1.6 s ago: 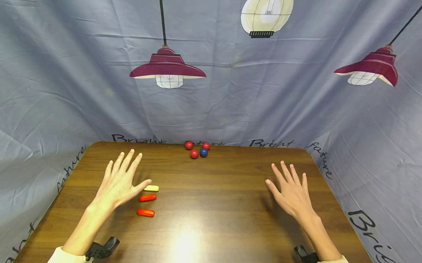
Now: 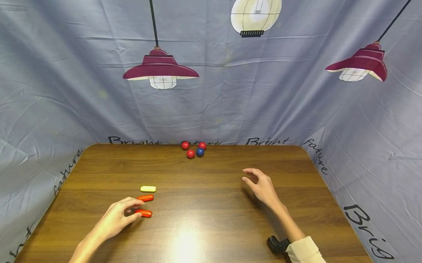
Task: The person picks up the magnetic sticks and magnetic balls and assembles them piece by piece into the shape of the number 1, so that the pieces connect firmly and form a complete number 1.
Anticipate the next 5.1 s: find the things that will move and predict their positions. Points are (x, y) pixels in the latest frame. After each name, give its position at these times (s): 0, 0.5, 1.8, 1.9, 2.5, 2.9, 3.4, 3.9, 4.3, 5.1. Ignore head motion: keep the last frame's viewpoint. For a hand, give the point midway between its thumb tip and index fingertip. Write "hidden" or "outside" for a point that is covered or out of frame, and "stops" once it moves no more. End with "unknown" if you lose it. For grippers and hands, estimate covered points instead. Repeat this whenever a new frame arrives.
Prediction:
red magnetic stick: (144, 213) (144, 213) (144, 213) (144, 213) (144, 213) (144, 213) (145, 213) (149, 212) (159, 205) (183, 192)
left hand: (147, 212) (148, 214) (149, 216) (149, 215) (149, 215) (149, 215) (149, 214) (153, 213) (164, 208) (187, 193)
right hand: (247, 175) (236, 171) (214, 162) (213, 161) (208, 155) (206, 152) (203, 152) (204, 151) (205, 151) (207, 152)

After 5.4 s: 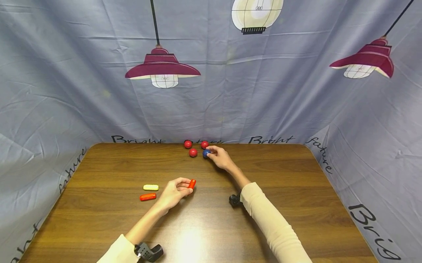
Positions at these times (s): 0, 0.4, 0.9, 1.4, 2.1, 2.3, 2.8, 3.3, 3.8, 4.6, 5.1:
blue magnetic ball: (206, 153) (210, 156) (215, 158) (216, 160) (221, 161) stops
red magnetic stick: (191, 186) (199, 182) (208, 178) (214, 176) (219, 173) (220, 172) stops
left hand: (196, 187) (203, 183) (212, 179) (218, 176) (223, 174) (224, 173) (226, 172) (227, 171) (227, 171) (210, 163) (196, 155)
right hand: (211, 152) (215, 154) (219, 155) (221, 157) (225, 159) stops

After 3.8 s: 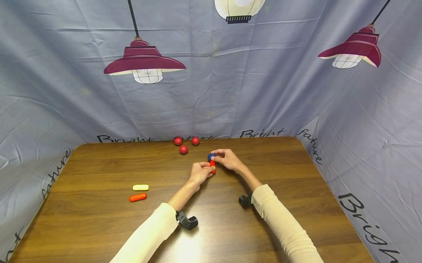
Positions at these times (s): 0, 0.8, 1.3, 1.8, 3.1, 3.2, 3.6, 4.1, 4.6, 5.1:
red magnetic ball: (183, 150) (183, 150) (183, 150) (183, 150) (196, 162) (198, 164) (205, 171) (209, 175) (213, 175) (215, 176)
left hand: (218, 167) (200, 160) (187, 152) (186, 149) (201, 163) (202, 165) (210, 172) (214, 176) (218, 177) (219, 177)

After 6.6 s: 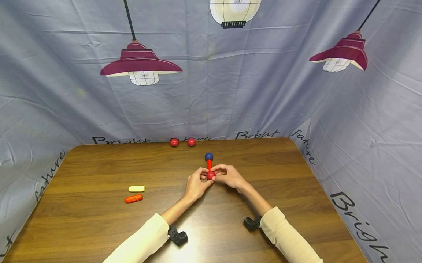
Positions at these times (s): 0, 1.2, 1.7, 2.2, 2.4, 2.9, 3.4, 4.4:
red magnetic stick: (134, 199) (134, 199) (134, 199) (133, 198) (133, 198) (136, 199) (155, 196) (204, 192)
left hand: (215, 177) (156, 191) (134, 196) (138, 198) (138, 199) (141, 200) (160, 197) (208, 192)

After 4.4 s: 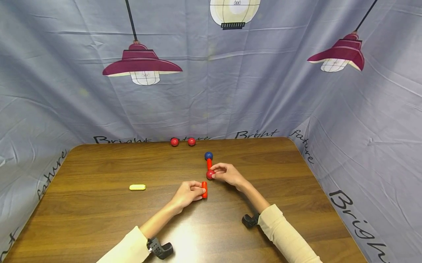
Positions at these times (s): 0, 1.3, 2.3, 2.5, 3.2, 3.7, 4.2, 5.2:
red magnetic stick: (204, 190) (212, 186) stops
left hand: (208, 190) (217, 187) (214, 183) (213, 181) (207, 171) (197, 151) (196, 143) (196, 141)

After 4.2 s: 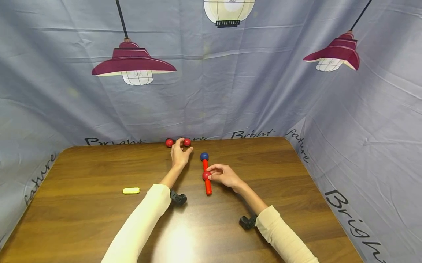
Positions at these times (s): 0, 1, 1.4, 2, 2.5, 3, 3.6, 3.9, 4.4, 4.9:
red magnetic ball: (187, 142) (187, 143) (187, 144) (187, 151) (193, 166) (199, 185) (205, 200) (207, 203) stops
left hand: (192, 144) (191, 141) (191, 144) (191, 151) (197, 166) (203, 186) (210, 202) (212, 204) stops

